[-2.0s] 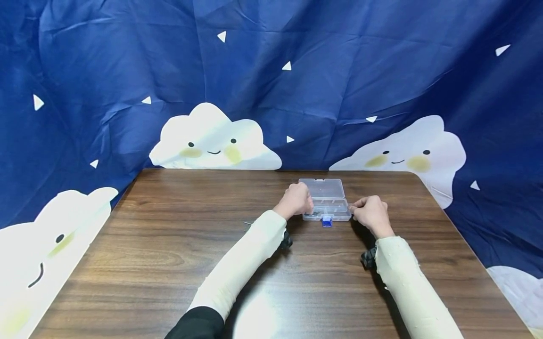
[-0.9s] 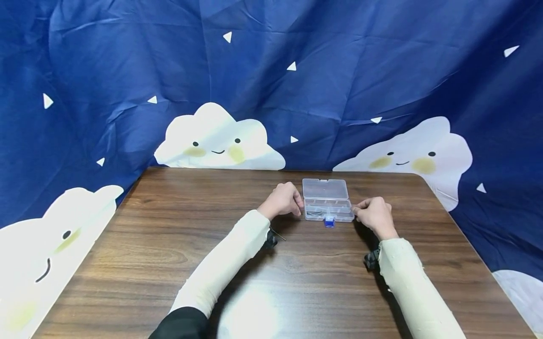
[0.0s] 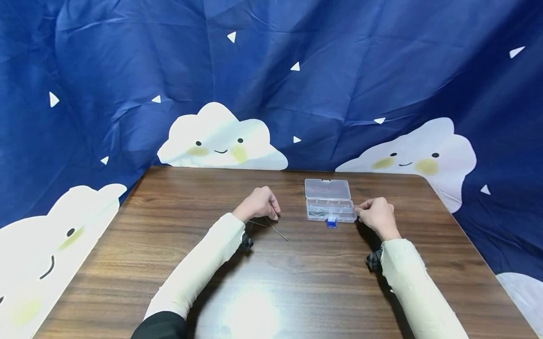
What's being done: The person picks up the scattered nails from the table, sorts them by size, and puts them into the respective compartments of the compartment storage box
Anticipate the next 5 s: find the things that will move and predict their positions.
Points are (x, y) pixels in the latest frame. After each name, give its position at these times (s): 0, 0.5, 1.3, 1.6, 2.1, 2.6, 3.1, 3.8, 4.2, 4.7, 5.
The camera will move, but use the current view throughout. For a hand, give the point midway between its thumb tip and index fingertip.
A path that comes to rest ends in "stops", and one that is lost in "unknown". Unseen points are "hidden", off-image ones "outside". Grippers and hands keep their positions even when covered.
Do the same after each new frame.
long metal nail: (271, 225) (271, 225) (271, 223) (272, 216) (279, 209) (296, 206) (310, 208) (316, 213) (319, 215) hidden hidden
left hand: (284, 216) (274, 218) (272, 219) (271, 214) (278, 208) (295, 206) (307, 208) (316, 209) (318, 210) (321, 211) (317, 211)

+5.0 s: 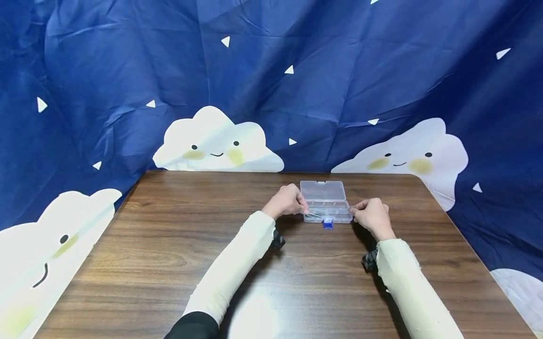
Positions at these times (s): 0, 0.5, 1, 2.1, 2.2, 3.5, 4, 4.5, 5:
thin metal nail: (254, 226) (254, 226) (254, 226) (255, 226) (255, 226) (258, 217) (264, 211) (278, 207) (290, 202)
left hand: (313, 212) (296, 211) (283, 214) (256, 225) (256, 226) (254, 217) (262, 212) (274, 207) (288, 203)

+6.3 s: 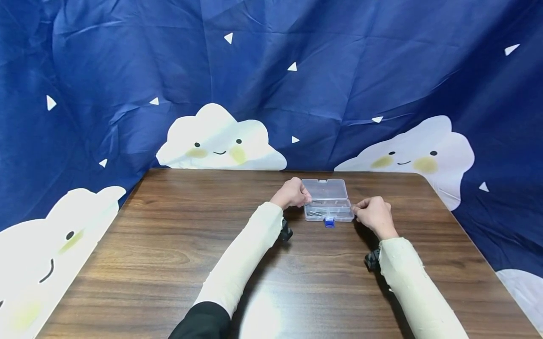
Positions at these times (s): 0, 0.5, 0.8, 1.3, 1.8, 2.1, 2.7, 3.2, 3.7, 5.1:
tiny metal nail: hidden hidden hidden hidden hidden hidden (272, 222) (272, 222) (279, 213) (314, 204)
left hand: (316, 202) (318, 202) (318, 201) (314, 199) (295, 199) (286, 203) (278, 215) (276, 222) (280, 213) (317, 206)

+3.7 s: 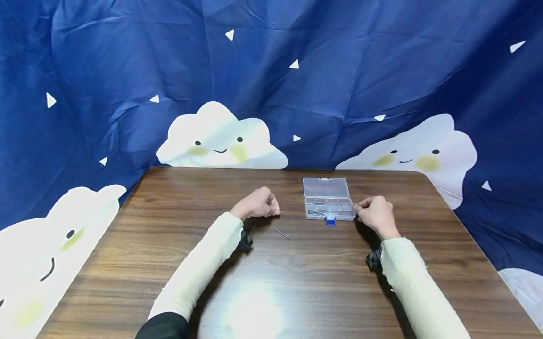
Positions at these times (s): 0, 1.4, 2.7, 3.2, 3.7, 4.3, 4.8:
tiny metal nail: (281, 212) (315, 203) hidden hidden hidden hidden hidden
left hand: (282, 212) (318, 205) (347, 208) (348, 209) (343, 207) (321, 204) (304, 206)

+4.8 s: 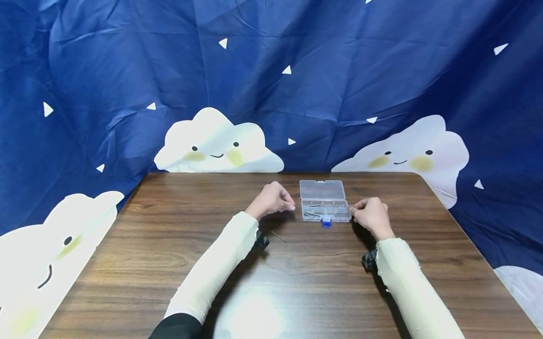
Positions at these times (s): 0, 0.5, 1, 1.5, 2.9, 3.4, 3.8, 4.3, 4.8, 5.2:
tiny metal nail: hidden hidden hidden hidden (267, 218) (276, 213) (283, 210) (296, 208) hidden hidden
left hand: (300, 208) (280, 213) (265, 220) (259, 231) (271, 216) (282, 210) (289, 206) (301, 204) (314, 206) (323, 205)

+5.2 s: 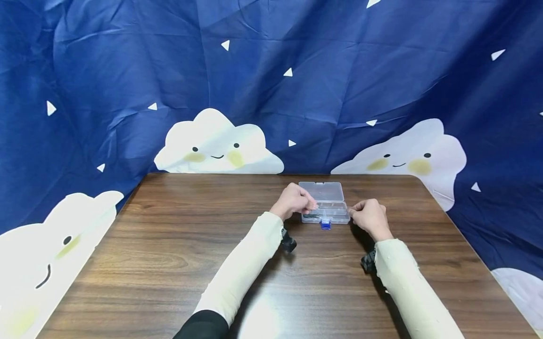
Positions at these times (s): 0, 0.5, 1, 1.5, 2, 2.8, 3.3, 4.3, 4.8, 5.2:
left hand: (323, 207) (332, 208) (337, 209) (341, 214) (337, 213) (310, 210) (292, 213) (263, 222) (256, 230) (255, 233)

